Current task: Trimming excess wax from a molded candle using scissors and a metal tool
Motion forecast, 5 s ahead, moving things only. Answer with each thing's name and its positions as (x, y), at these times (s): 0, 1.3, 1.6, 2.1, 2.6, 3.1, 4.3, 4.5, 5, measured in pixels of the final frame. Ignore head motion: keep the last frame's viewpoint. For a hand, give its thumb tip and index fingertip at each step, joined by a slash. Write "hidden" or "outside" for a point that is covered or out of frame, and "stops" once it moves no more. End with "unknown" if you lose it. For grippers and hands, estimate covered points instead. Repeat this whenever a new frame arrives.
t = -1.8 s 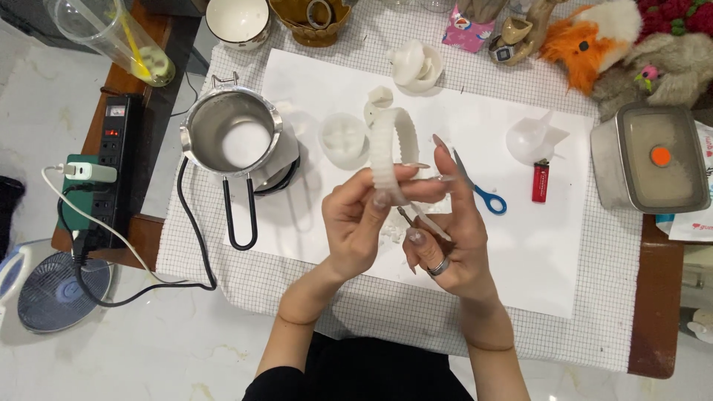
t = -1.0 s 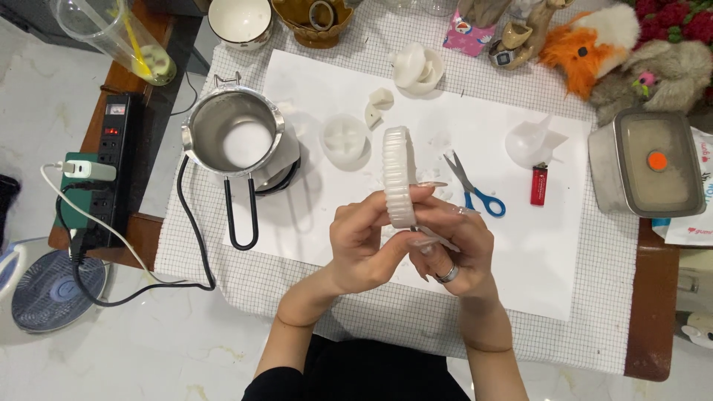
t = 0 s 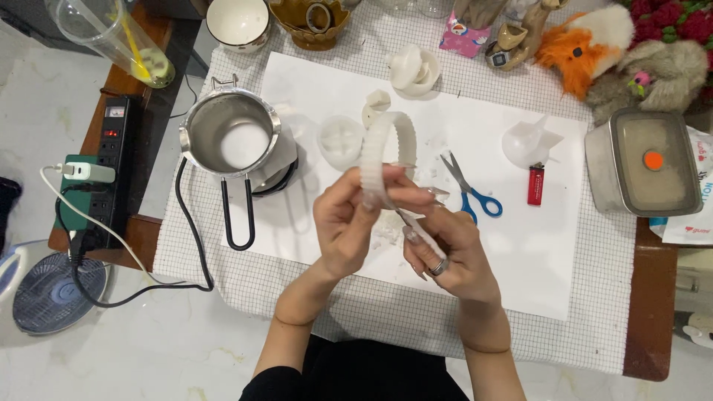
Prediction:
white ribbed wax ring: (388, 159) (391, 188) (384, 187) (365, 157) (369, 151) (376, 133) (377, 143) (387, 138) (394, 151)
thin metal carving tool: (408, 226) hidden hidden (399, 237) (408, 243) (392, 211) (420, 246) (416, 219) (415, 217)
left hand: (367, 197)/(400, 170) (418, 241)/(418, 227) (419, 233)/(417, 227) (366, 203)/(396, 173) (388, 203)/(392, 153) (365, 173)/(386, 130) (412, 177)/(421, 162) (382, 160)/(419, 141) (392, 188)/(427, 166)
right hand: (412, 236)/(393, 224) (409, 252)/(406, 224) (404, 251)/(399, 224) (411, 250)/(403, 183) (420, 247)/(418, 165) (402, 231)/(434, 143) (409, 210)/(404, 153) (409, 208)/(404, 153) (413, 218)/(416, 162)

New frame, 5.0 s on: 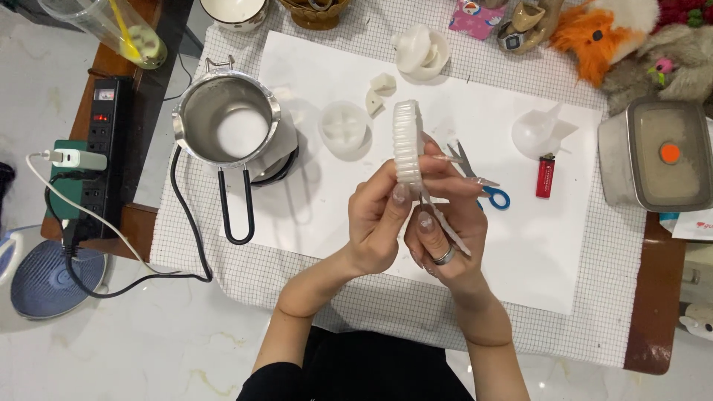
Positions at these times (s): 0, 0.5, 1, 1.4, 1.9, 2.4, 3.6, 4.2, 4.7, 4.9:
white ribbed wax ring: (408, 147) (399, 168) (390, 161) (392, 149) (410, 167) (406, 178) (405, 161) (404, 175) (398, 171) (403, 163)
thin metal carving tool: (427, 216) (427, 232) (427, 248) (416, 221) (433, 238) hidden (428, 228) (428, 237) (429, 245) (429, 249)
left hand: (405, 188)/(443, 164) (429, 221)/(441, 212) (420, 204)/(442, 197) (393, 190)/(430, 153) (425, 218)/(453, 201) (444, 233)/(457, 223) (413, 203)/(442, 193) (445, 237)/(458, 213) (434, 215)/(444, 217) (429, 207)/(444, 208)
right hand: (424, 217)/(429, 158) (419, 240)/(413, 193) (414, 231)/(407, 170) (412, 231)/(409, 175) (429, 240)/(430, 189) (427, 255)/(423, 218) (428, 235)/(410, 196) (427, 259)/(417, 221) (422, 244)/(416, 190) (423, 237)/(417, 172)

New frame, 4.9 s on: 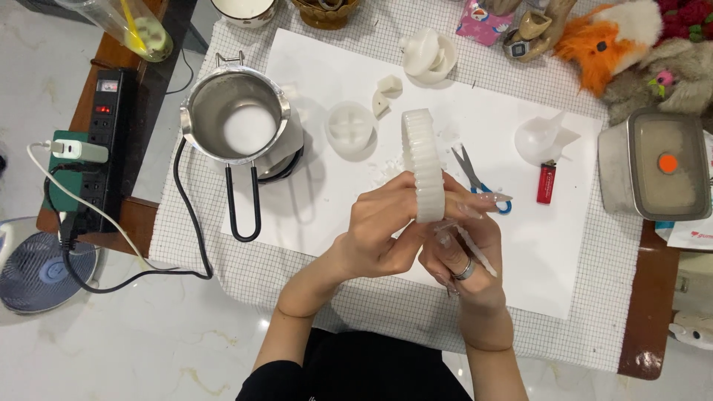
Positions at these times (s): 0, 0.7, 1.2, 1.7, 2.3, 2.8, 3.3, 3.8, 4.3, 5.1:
white ribbed wax ring: (423, 165) (442, 158) (442, 167) (437, 173) (423, 181) (427, 166) (436, 161) (425, 179) (424, 179) (411, 132)
thin metal carving tool: (443, 251) (445, 227) (449, 236) hidden hidden (444, 250) (444, 230) hidden hidden (458, 179)
left hand: (448, 209)/(464, 210) (435, 204)/(460, 178) (444, 215)/(468, 183) (453, 236)/(459, 191) (456, 231)/(461, 213) (447, 214)/(457, 202) (427, 206)/(450, 151) (450, 235)/(468, 219) (467, 228)/(473, 216) (404, 152)/(438, 126)
right hand: (438, 239)/(433, 174) (447, 233)/(442, 179) (447, 244)/(446, 184) (439, 245)/(432, 199) (438, 250)/(427, 197) (440, 233)/(435, 173) (442, 240)/(452, 167) (437, 247)/(415, 203) (433, 248)/(423, 196) (458, 185)/(436, 163)

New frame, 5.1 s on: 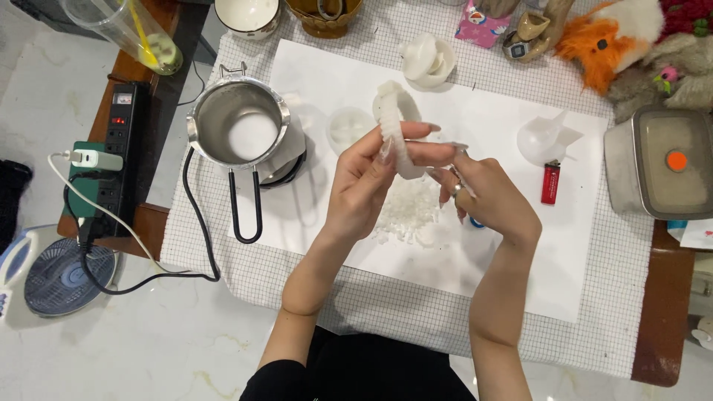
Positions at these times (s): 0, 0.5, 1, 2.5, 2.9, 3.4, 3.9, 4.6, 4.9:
white ribbed wax ring: (401, 135) (421, 148) (424, 163) (426, 154) (437, 159) (417, 133) (458, 134) (480, 167) (451, 171)
thin metal carving tool: (457, 180) (444, 181) (454, 184) (477, 207) (505, 199) (477, 202) (436, 223) (499, 199) (507, 201)
left hand: (392, 153)/(428, 129) (413, 198)/(432, 210) (444, 212)/(448, 194) (442, 199)/(446, 169) (402, 174)/(427, 178) (429, 179)/(437, 155) (439, 172)/(445, 149) (462, 204)/(461, 201) (420, 193)/(443, 197)
right hand: (457, 187)/(435, 166) (427, 183)/(426, 172) (432, 191)/(438, 177) (463, 209)/(465, 174) (507, 195)/(512, 162) (485, 199)/(475, 190) (517, 147)/(449, 126) (496, 166)/(463, 197) (492, 195)/(502, 154)

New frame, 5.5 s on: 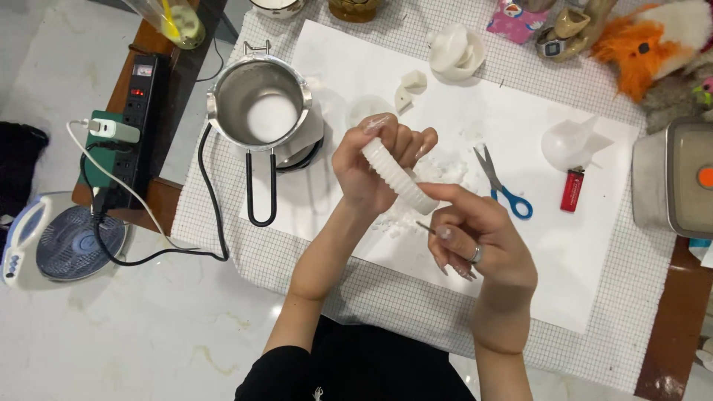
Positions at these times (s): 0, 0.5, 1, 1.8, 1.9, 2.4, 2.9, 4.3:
white ribbed wax ring: (400, 177) (432, 158) (391, 106) (428, 144) (424, 148) (408, 152) (422, 143) (400, 131)
thin metal carving tool: (435, 233) (479, 216) (464, 194) (447, 214) (447, 217) (441, 226) (436, 215) (438, 205)
left hand: (382, 126)/(375, 155) (418, 170)/(456, 189) (391, 126)/(439, 106) (441, 200)/(471, 158) (447, 208)/(475, 169) (444, 210)/(468, 200) (411, 191)/(464, 142) (436, 178)/(469, 165)
right hand: (440, 229)/(417, 188) (452, 203)/(445, 188) (461, 200)/(464, 201) (449, 223)/(454, 226) (454, 227)/(453, 223) (447, 224)/(455, 231) (441, 229)/(447, 220) (442, 203)/(450, 209)

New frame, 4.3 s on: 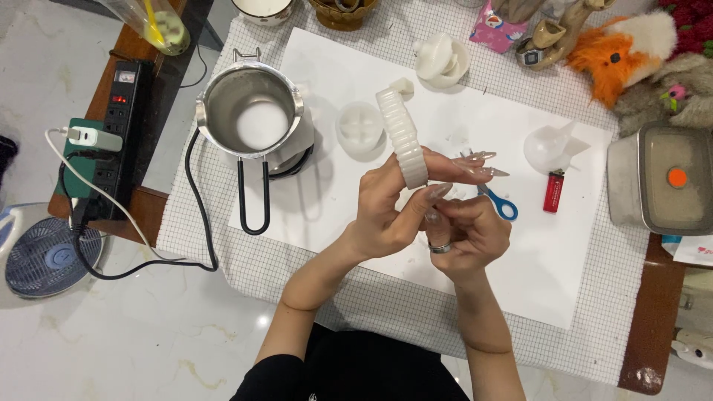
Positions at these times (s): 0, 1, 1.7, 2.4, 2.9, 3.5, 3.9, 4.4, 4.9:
white ribbed wax ring: (402, 138) (399, 134) (416, 129) (419, 143) (407, 148) (431, 143) (413, 158) (404, 162) (401, 144)
thin metal carving tool: (435, 209) (429, 198) (425, 192) (434, 213) (432, 217) (442, 212) (438, 228) (435, 228) (435, 209)
left hand: (438, 183)/(469, 171) (435, 166)/(465, 160) (405, 150)/(434, 116) (439, 190)/(446, 152) (423, 188)/(451, 169) (430, 188)/(457, 144) (443, 210)/(473, 197) (431, 204)/(466, 200) (420, 190)/(457, 172)
right hand: (438, 208)/(446, 214) (431, 199)/(436, 201) (429, 200)/(440, 201) (440, 217)/(447, 220) (437, 218)/(439, 225) (444, 219)/(449, 220) (446, 234)/(448, 236) (439, 231)/(442, 236) (435, 220)/(438, 220)

